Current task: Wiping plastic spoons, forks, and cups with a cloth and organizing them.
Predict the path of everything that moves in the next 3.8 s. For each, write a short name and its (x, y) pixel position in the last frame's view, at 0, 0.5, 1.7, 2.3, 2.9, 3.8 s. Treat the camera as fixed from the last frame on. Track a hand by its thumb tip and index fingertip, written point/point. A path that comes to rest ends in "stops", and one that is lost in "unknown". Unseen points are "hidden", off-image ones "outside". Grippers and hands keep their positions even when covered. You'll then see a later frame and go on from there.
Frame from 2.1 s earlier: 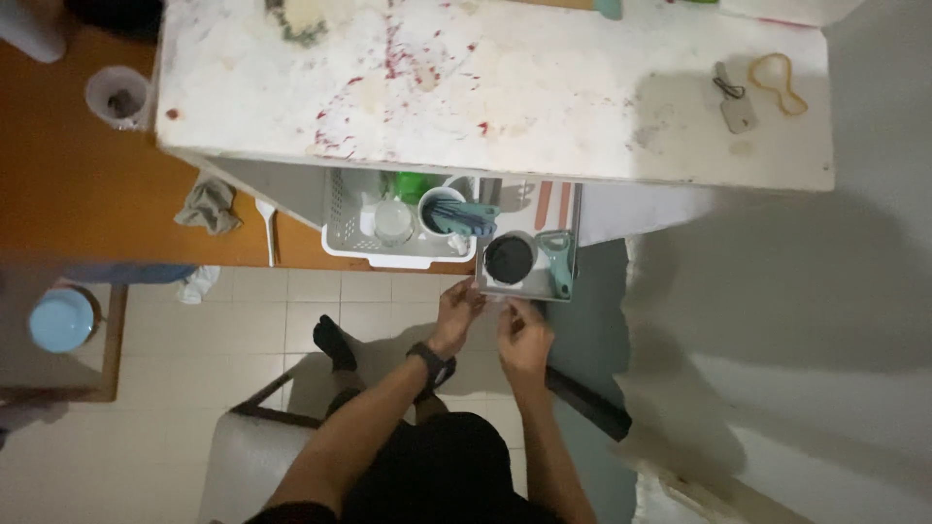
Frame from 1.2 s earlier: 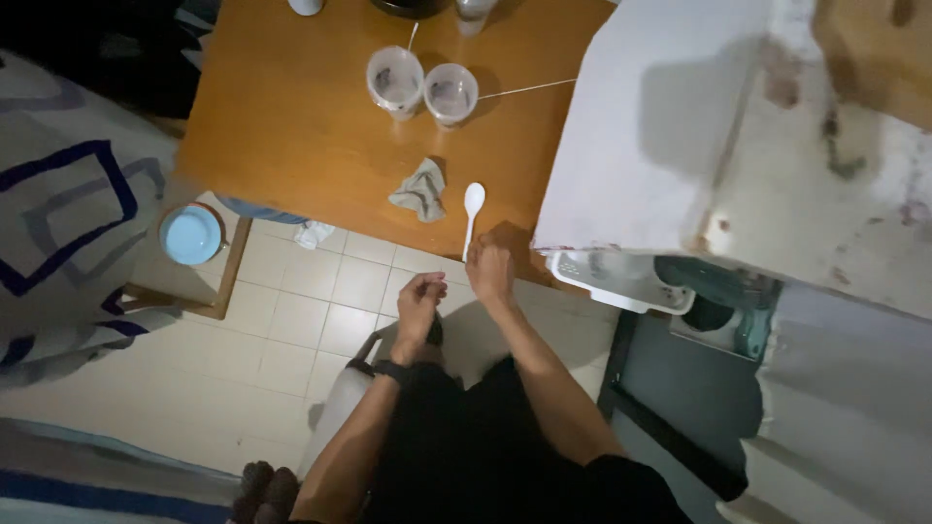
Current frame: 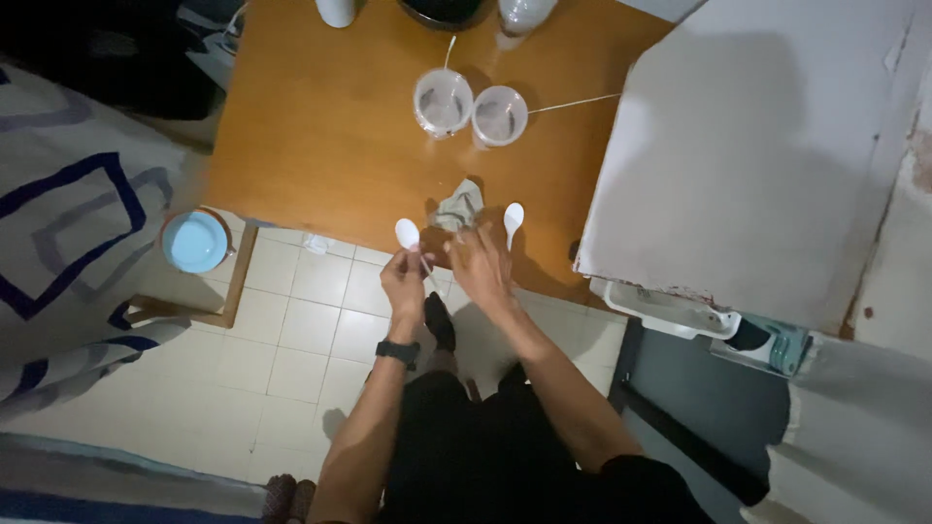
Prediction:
grey cloth: (459, 207) (439, 235) (792, 400) (797, 413) (765, 413) (707, 364)
white plastic spoon: (411, 240) (437, 267) (787, 440) (781, 434) (798, 381) (652, 357)
left hand: (414, 248)/(424, 250) (432, 272)/(442, 281) (778, 463)/(772, 470) (783, 458)/(786, 454) (745, 443)/(748, 443) (648, 382)/(651, 398)
right hand: (448, 244)/(459, 234) (460, 252)/(462, 255) (818, 429)/(812, 431) (822, 439)/(845, 405) (777, 435)/(761, 437) (742, 378)/(715, 334)

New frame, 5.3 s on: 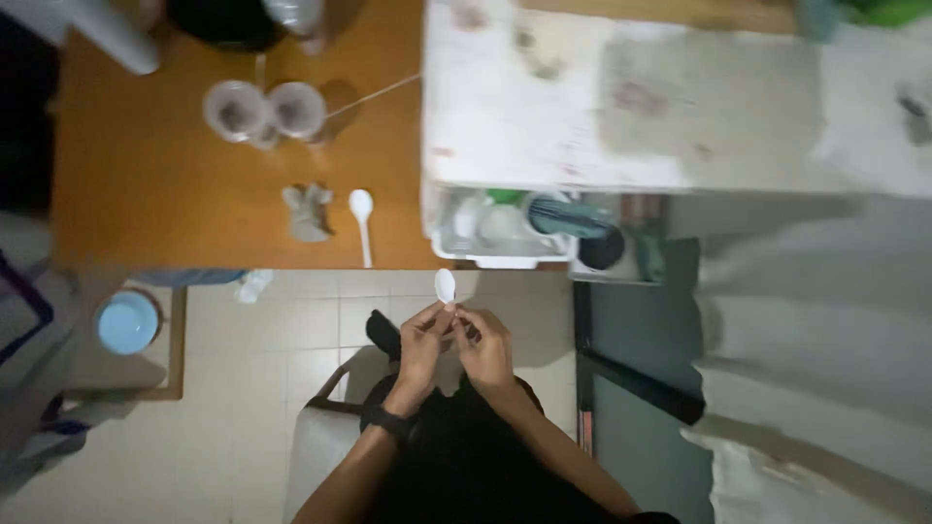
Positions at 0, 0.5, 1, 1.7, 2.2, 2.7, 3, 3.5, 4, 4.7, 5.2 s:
grey cloth: (307, 211) (307, 211) (307, 211) (307, 211) (307, 211) (307, 211) (307, 211) (307, 211) (307, 211) (290, 219) (357, 230)
white plastic spoon: (446, 293) (636, 297) (643, 218) hidden hidden hidden hidden hidden hidden hidden hidden
white plastic spoon: (363, 218) (363, 218) (363, 218) (363, 218) (363, 218) (363, 218) (363, 218) (363, 218) (343, 211) (208, 255) (297, 262)
clear utensil tray: (619, 240) (619, 240) (651, 239) (651, 267) (650, 267) (636, 240) (602, 243) stops
left hand: (451, 307)/(453, 301) (570, 273)/(560, 271) (574, 288)/(576, 280) (574, 323)/(569, 312) (572, 326)/(566, 312) (568, 284)/(567, 271) (540, 297)/(539, 280) (327, 294)/(333, 284) (283, 278)/(290, 269) (230, 266)/(240, 275) (300, 274)/(314, 294)
right hand: (454, 322)/(456, 313) (635, 324)/(637, 317) (643, 245)/(641, 243) (606, 207)/(611, 207) (611, 209)/(617, 209) (613, 329)/(611, 321) (559, 329)/(558, 320) (356, 252)/(369, 266) (356, 232)/(362, 243) (280, 238)/(278, 227) (345, 255)/(341, 255)

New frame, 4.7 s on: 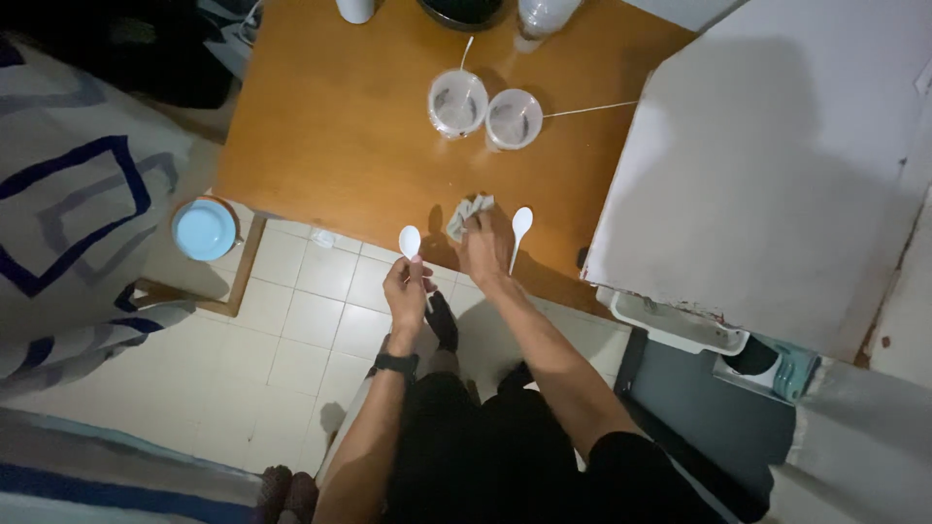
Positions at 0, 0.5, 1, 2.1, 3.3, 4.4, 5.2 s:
grey cloth: (467, 215) (598, 277) (720, 428) (778, 423) (792, 429) (741, 416) (538, 287)
white plastic spoon: (411, 247) (532, 294) (756, 462) hidden (871, 427) (774, 453) (486, 328)
left hand: (416, 257)/(423, 268) (519, 302)/(526, 324) (739, 454)/(721, 474) (801, 478)/(796, 479) (771, 460)/(777, 460) (755, 457)/(752, 466) (473, 341)/(479, 342)
right hand: (463, 238)/(466, 227) (605, 312)/(602, 312) (754, 453)/(753, 435) (822, 458)/(846, 448) (833, 467)/(808, 461) (799, 463)/(811, 454) (553, 303)/(549, 278)

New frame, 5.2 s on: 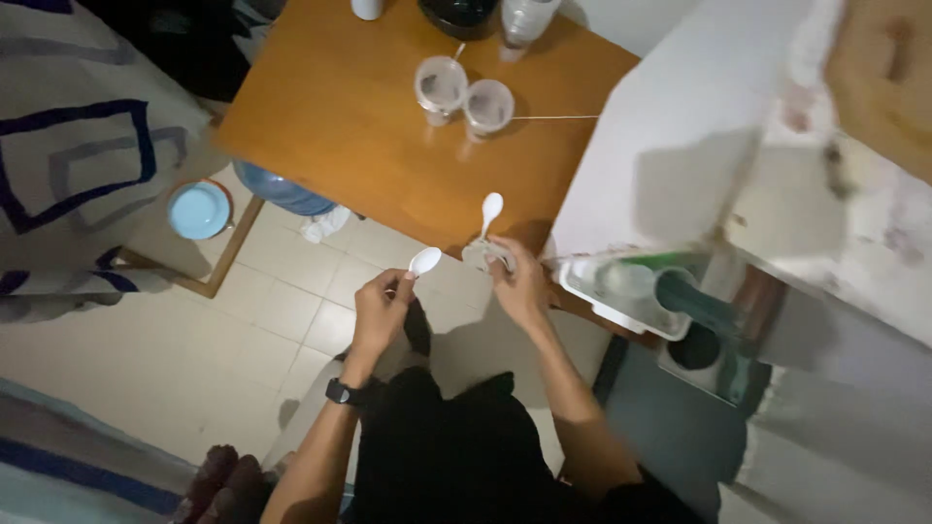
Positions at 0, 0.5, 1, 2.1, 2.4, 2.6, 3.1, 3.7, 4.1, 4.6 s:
grey cloth: (485, 256) (460, 194) stops
white plastic spoon: (421, 266) (412, 251) (571, 326) (772, 360) (763, 320) (761, 308) hidden hidden hidden hidden
clear utensil tray: (721, 335) (721, 335) (721, 335) (761, 357) (763, 387) (766, 392) (763, 396) (760, 359) (739, 342) (739, 342)
left hand: (408, 276)/(414, 282) (407, 262)/(412, 260) (568, 340)/(573, 337) (659, 370)/(657, 357) (652, 405)/(651, 386) (656, 412)/(652, 393) (648, 412)/(649, 399) (661, 362)/(668, 348) (606, 361)/(607, 348) (441, 280)/(447, 275)
right hand: (492, 264)/(490, 239) (459, 227)/(453, 210) (561, 356)/(568, 345) (757, 387)/(748, 393) (754, 342)/(748, 342) (751, 331)/(749, 342) (738, 332)/(739, 332) (713, 454)/(710, 445) (649, 388)/(643, 373) (491, 243)/(491, 256)

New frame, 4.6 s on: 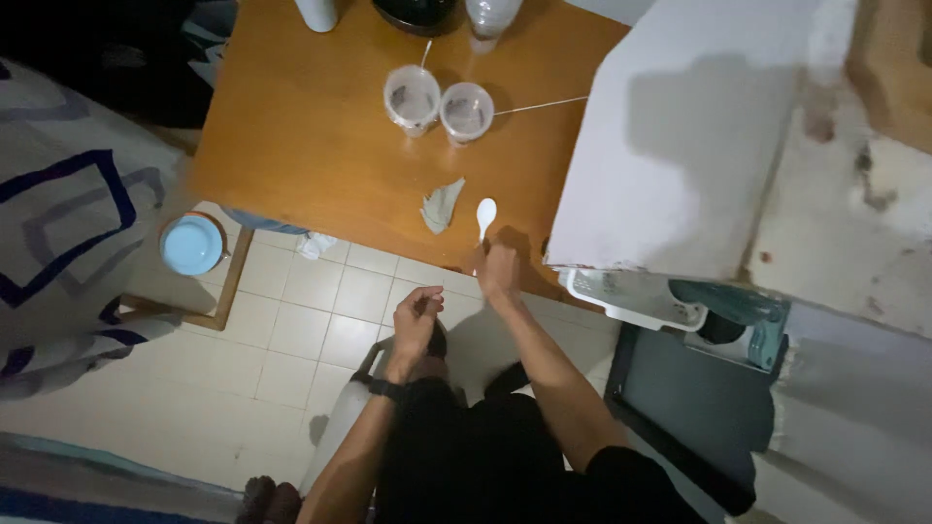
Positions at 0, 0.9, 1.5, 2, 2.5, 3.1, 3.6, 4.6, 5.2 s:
grey cloth: (441, 205) (441, 205) (424, 250) (544, 323) (626, 295) (531, 320) stops
white plastic spoon: (485, 220) (392, 234) (385, 237) (503, 283) (681, 385) (645, 394) (589, 388) (538, 405) (538, 376)
left hand: (436, 297)/(441, 290) (392, 245)/(400, 250) (388, 247)/(397, 251) (514, 306)/(513, 315) (684, 412)/(682, 432) (638, 421)/(637, 422) (585, 413)/(583, 417) (537, 431)/(540, 431) (536, 397)/(543, 393)
right hand: (480, 248)/(483, 260) (403, 260)/(408, 253) (422, 258)/(421, 238) (617, 342)/(616, 338) (744, 425)/(779, 413) (684, 411)/(673, 401) (637, 414)/(629, 406) (565, 395)/(560, 384) (542, 369)/(539, 350)

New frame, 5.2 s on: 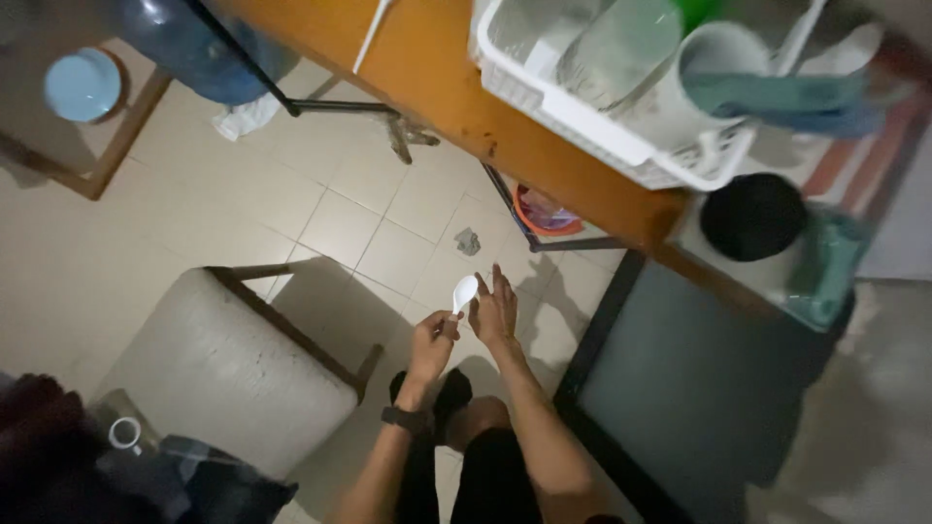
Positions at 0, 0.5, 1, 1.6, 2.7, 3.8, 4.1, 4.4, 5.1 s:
grey cloth: (467, 242) (467, 242) (467, 242) (481, 271) hidden hidden hidden hidden hidden
white plastic spoon: (463, 295) (472, 263) (477, 256) (484, 262) (406, 272) (711, 216) (853, 200) (870, 125) outside
left hand: (450, 315)/(462, 316) (463, 281)/(473, 281) (470, 272)/(478, 271) (477, 278)/(485, 279) (422, 310)/(430, 319) (630, 274)/(629, 320) (811, 248)/(757, 314) (871, 115)/(777, 256) outside
right hand: (475, 299)/(477, 275) (475, 283)/(482, 265) (478, 273)/(496, 259) (475, 276)/(486, 259) (427, 345)/(439, 323) unknown

